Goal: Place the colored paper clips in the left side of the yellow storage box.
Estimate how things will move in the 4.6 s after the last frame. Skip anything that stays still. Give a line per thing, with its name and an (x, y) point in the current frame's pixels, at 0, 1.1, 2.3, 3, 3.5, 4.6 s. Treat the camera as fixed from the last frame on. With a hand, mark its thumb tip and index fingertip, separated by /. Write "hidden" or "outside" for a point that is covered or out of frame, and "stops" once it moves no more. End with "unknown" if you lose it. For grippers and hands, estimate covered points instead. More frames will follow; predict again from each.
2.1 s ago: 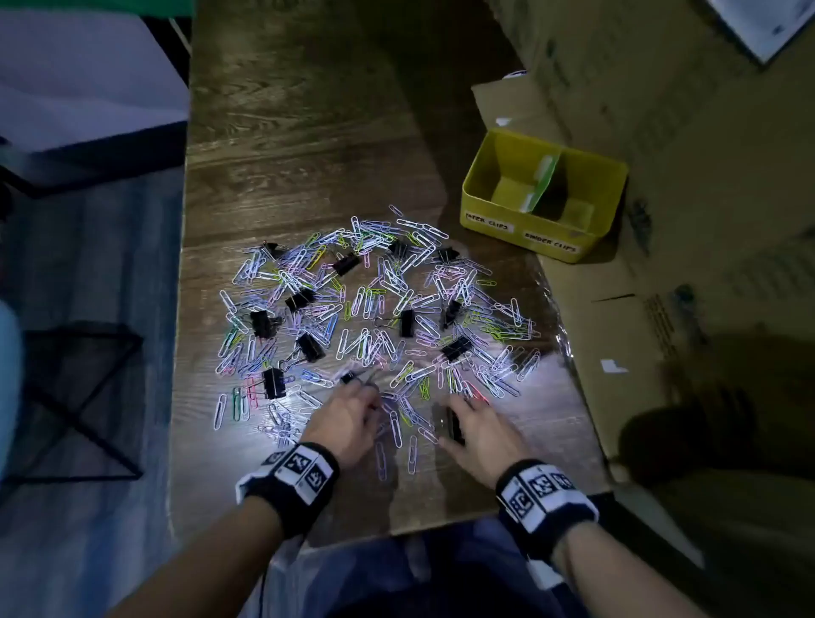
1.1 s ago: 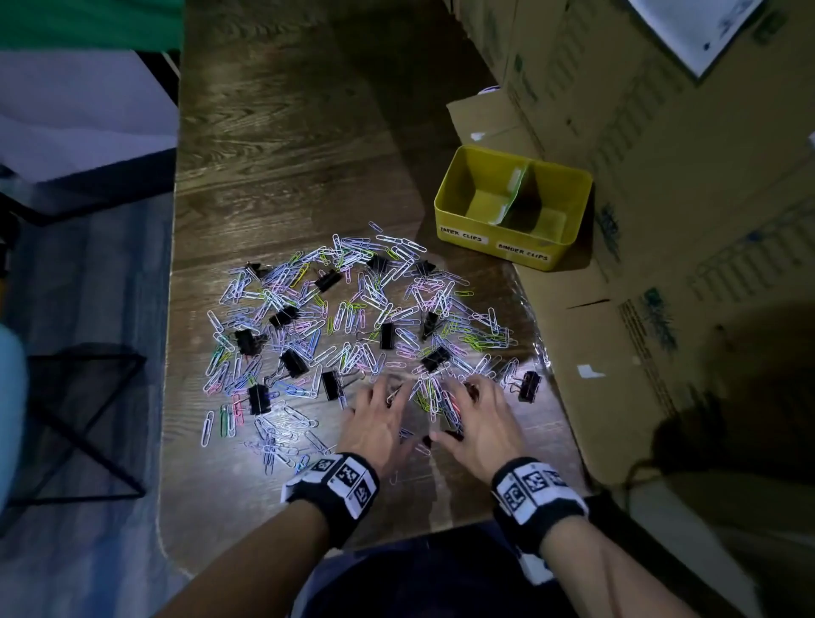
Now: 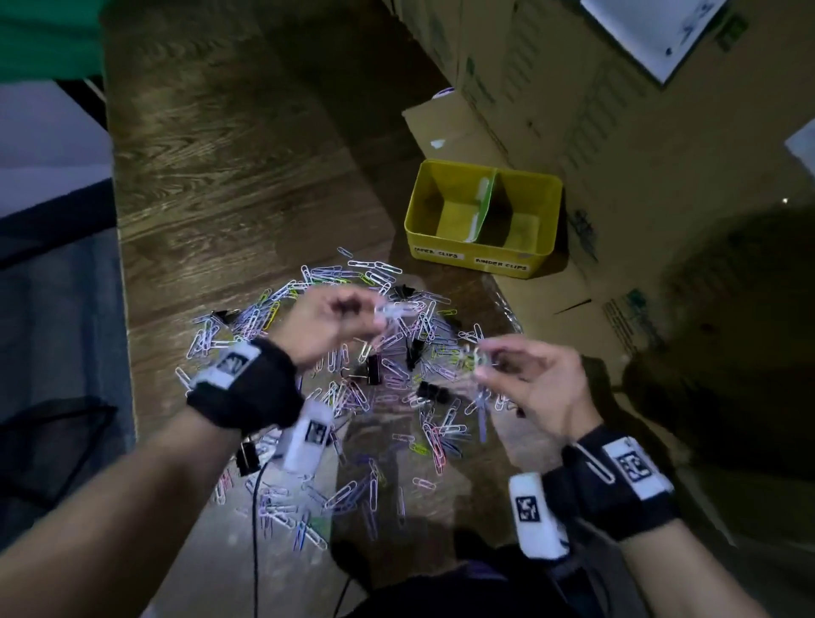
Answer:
black binder clip: (434, 392) (430, 389) (391, 365) stops
bunch of colored paper clips: (476, 362) (437, 229) hidden hidden hidden hidden
bunch of colored paper clips: hidden hidden hidden (455, 420) (427, 416) (454, 196)
left hand: (383, 328)/(388, 315) (438, 400)/(445, 378) (480, 398)/(489, 367) (447, 435)/(457, 393) (426, 423)/(423, 417) (438, 206)/(444, 186)
right hand: (476, 378)/(476, 350) (436, 234)/(427, 221) (498, 419)/(499, 389) (456, 432)/(479, 385) (455, 426)/(435, 406) (468, 191)/(467, 187)

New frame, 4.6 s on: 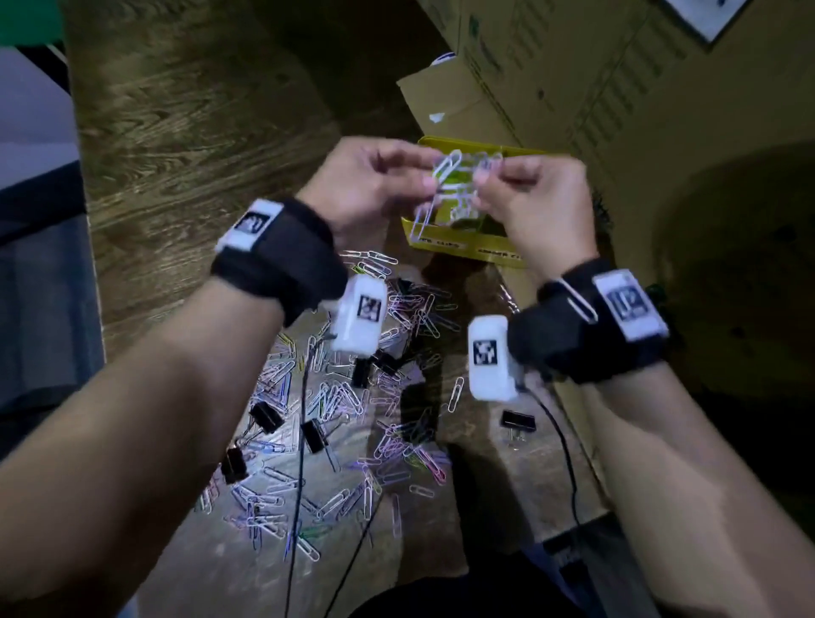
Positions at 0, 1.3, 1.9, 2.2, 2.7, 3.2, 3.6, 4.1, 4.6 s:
yellow storage box: (471, 210) (471, 210) (471, 210) (471, 210) (471, 210) (471, 210) (471, 210) (482, 218) (487, 231)
bunch of colored paper clips: (456, 182) (461, 216) (461, 216) (461, 216) (461, 216) (461, 216) hidden hidden hidden
bunch of colored paper clips: hidden hidden hidden (406, 449) (390, 432) (366, 349) (433, 191) hidden hidden
bunch of colored paper clips: hidden hidden hidden (424, 454) (426, 428) (444, 394) (467, 247) (452, 182) hidden
left hand: (437, 194)/(444, 170) (361, 504)/(364, 509) (408, 469)/(410, 436) (400, 458)/(409, 420) (380, 436)/(387, 420) (365, 355)/(371, 337) (442, 183)/(444, 172) (435, 270)/(438, 272) (344, 376)/(362, 382)
right hand: (472, 176)/(471, 172) (419, 470)/(418, 471) (415, 480)/(434, 412) (416, 472)/(421, 421) (435, 434)/(423, 411) (438, 400)/(439, 372) (464, 263)/(472, 228) (446, 186)/(456, 175) (401, 332)/(396, 329)

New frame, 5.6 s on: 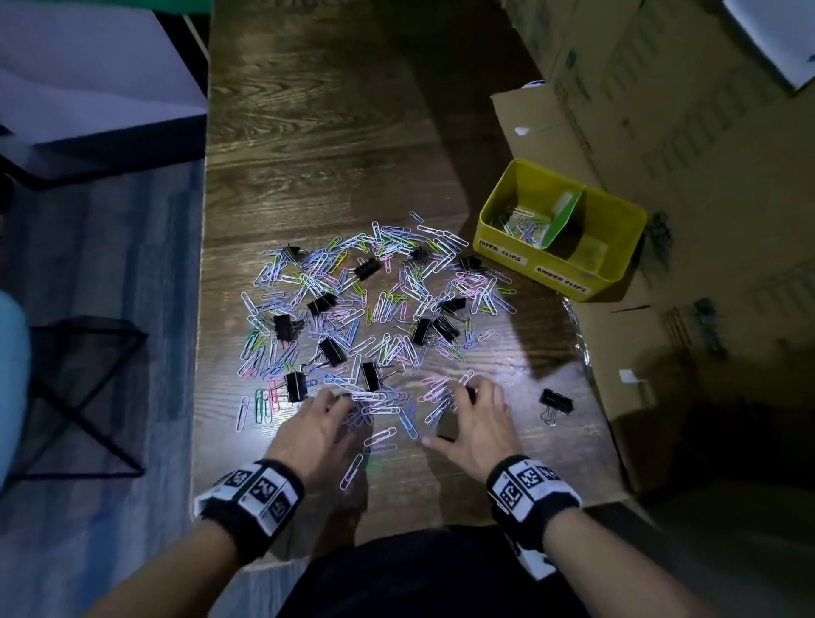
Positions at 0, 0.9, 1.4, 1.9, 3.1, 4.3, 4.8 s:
bunch of colored paper clips: hidden hidden (410, 410) (453, 275) hidden hidden hidden
bunch of colored paper clips: hidden hidden (442, 411) (512, 301) hidden hidden hidden
bunch of colored paper clips: hidden hidden hidden hidden hidden (412, 409) (412, 379)
bunch of colored paper clips: hidden hidden hidden hidden hidden (429, 411) (453, 370)
left hand: (356, 436)/(353, 409) (413, 433)/(420, 417) (407, 415)/(409, 402) (453, 282)/(453, 268) (376, 363)/(387, 363) (405, 405)/(416, 380) (405, 379)/(409, 372)
right hand: (423, 436)/(452, 380) (439, 440)/(436, 403) (448, 413)/(446, 416) (502, 310)/(505, 294) (446, 380)/(448, 378) (439, 415)/(431, 405) (448, 375)/(454, 362)

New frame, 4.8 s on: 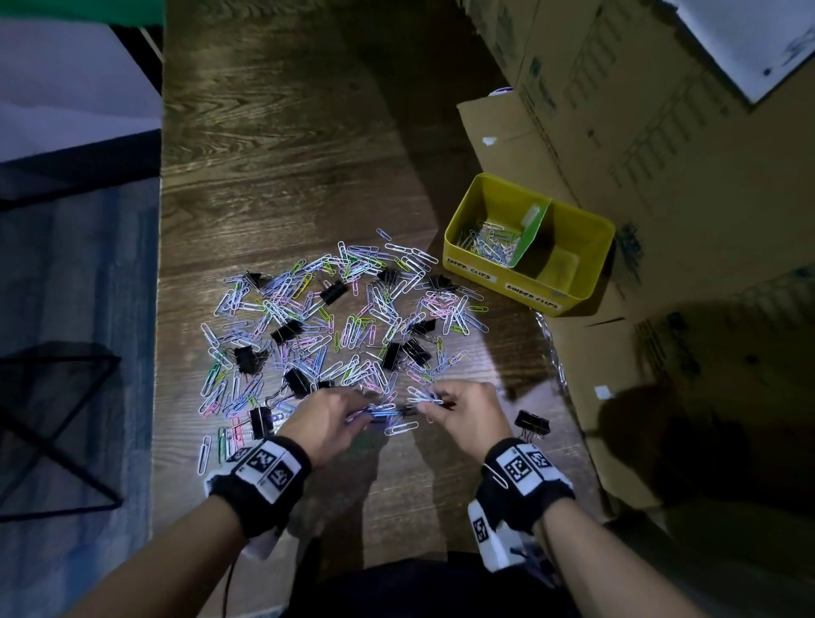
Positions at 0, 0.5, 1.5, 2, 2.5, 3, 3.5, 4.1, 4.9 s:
black binder clip: (416, 352) (416, 352) (416, 352) (409, 352) (402, 352) (394, 352) hidden hidden hidden
black binder clip: (423, 326) (423, 326) (423, 326) (425, 338) (455, 334) (523, 327) (533, 326) stops
black binder clip: (391, 356) (391, 356) (391, 356) (400, 349) (410, 342) (353, 297) stops
black binder clip: (439, 282) (439, 282) (439, 282) (439, 282) (439, 282) (439, 282) (439, 282) (439, 282) (425, 259)
bunch of colored paper clips: (381, 410) (392, 341) hidden hidden hidden hidden hidden hidden hidden
bunch of colored paper clips: (424, 398) (456, 334) (480, 229) hidden hidden hidden hidden hidden hidden
left hand: (373, 412)/(378, 402) (387, 361)/(386, 351) (413, 295)/(421, 289) (422, 375)/(417, 335) (412, 353)/(412, 332) (391, 345)/(386, 322) (392, 332)/(407, 304) (418, 301)/(425, 285) (426, 265)/(414, 254)
right hand: (418, 404)/(425, 388) (447, 342)/(454, 324) (467, 231)/(469, 209) (427, 361)/(418, 324) (445, 340)/(447, 330) (515, 337)/(532, 308) (438, 327)/(445, 285) (446, 352)/(447, 316) (441, 335)/(438, 306)

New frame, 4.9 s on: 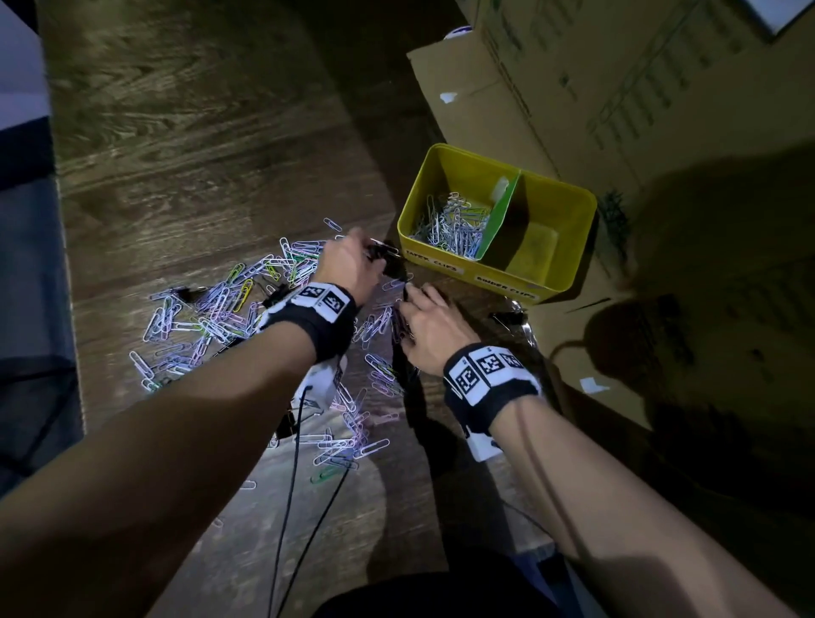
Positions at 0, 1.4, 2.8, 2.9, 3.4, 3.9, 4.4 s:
black binder clip: (381, 252) (407, 329) stops
bunch of colored paper clips: hidden hidden hidden hidden hidden (361, 408) (371, 328)
bunch of colored paper clips: hidden hidden hidden hidden hidden (384, 411) (415, 362)
left hand: (383, 259)/(368, 246) (360, 365)/(360, 363) (343, 376)/(376, 351) (339, 373)/(365, 345) (371, 414)/(378, 365) (354, 398)/(363, 398) (372, 339)/(370, 328)
right hand: (406, 340)/(401, 304) (411, 372)/(415, 357) (419, 298)/(416, 286) (422, 343)/(427, 322) (371, 432)/(400, 366) (396, 410)/(392, 404) (410, 374)/(413, 365)

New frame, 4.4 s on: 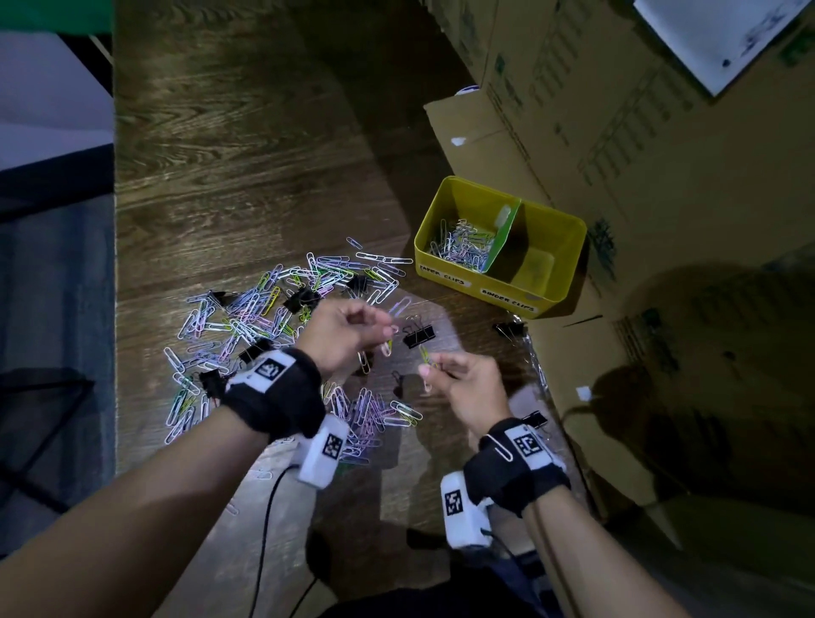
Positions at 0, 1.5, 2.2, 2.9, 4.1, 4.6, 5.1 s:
yellow storage box: (499, 247) (499, 247) (499, 247) (499, 247) (488, 256) (482, 267) (482, 267)
bunch of colored paper clips: hidden hidden (364, 404) (338, 360) hidden hidden hidden
bunch of colored paper clips: hidden hidden (385, 411) (415, 379) (449, 237) hidden hidden
left hand: (390, 336)/(389, 327) (341, 457)/(342, 462) (357, 412)/(365, 387) (330, 377)/(333, 375) (448, 297)/(449, 305) (327, 433)/(334, 442) (354, 442)/(364, 448)
right hand: (422, 372)/(425, 362) (402, 346)/(404, 337) (392, 420)/(379, 398) (411, 393)/(420, 370) (442, 245)/(441, 227) (393, 380)/(395, 376) (373, 450)/(380, 431)

